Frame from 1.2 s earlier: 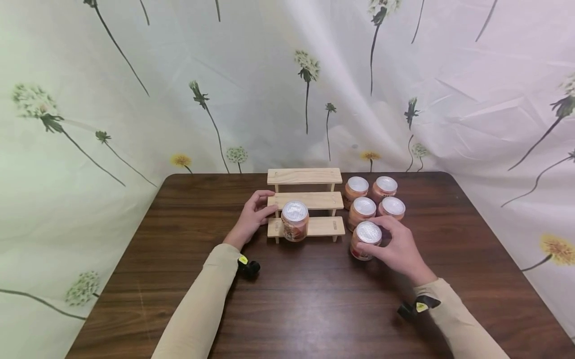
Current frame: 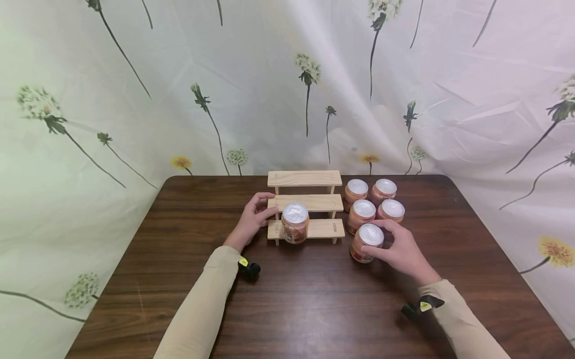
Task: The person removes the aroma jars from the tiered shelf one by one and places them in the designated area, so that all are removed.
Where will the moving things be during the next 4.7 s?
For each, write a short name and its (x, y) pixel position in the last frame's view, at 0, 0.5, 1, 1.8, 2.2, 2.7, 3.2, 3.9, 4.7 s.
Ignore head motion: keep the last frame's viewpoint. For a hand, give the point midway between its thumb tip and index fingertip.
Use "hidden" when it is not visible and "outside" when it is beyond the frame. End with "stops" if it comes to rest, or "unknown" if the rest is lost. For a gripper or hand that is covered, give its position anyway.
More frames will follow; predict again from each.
orange aroma jar with silver lid: (295, 223) (295, 223) (295, 223) (295, 223) (295, 223) (296, 223) (296, 225) (309, 227) (349, 216)
right hand: (354, 236) (354, 237) (359, 222) (301, 216) (289, 214) (279, 215) (278, 218) (291, 221) (331, 208)

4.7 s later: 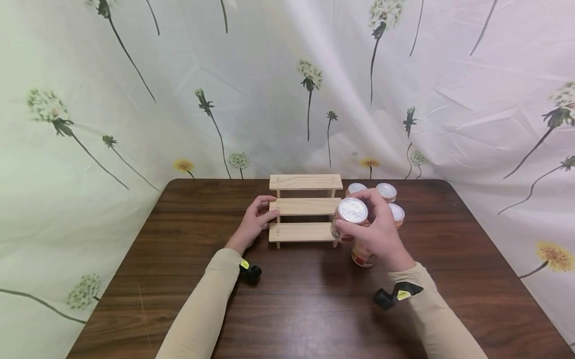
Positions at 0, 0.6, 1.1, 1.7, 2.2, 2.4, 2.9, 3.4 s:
orange aroma jar with silver lid: (349, 219) (379, 220) (398, 224) (411, 226) (409, 233) (407, 237) (400, 243) (397, 245)
right hand: (333, 211) (364, 210) (383, 215) (396, 216) (396, 224) (393, 228) (386, 235) (384, 237)

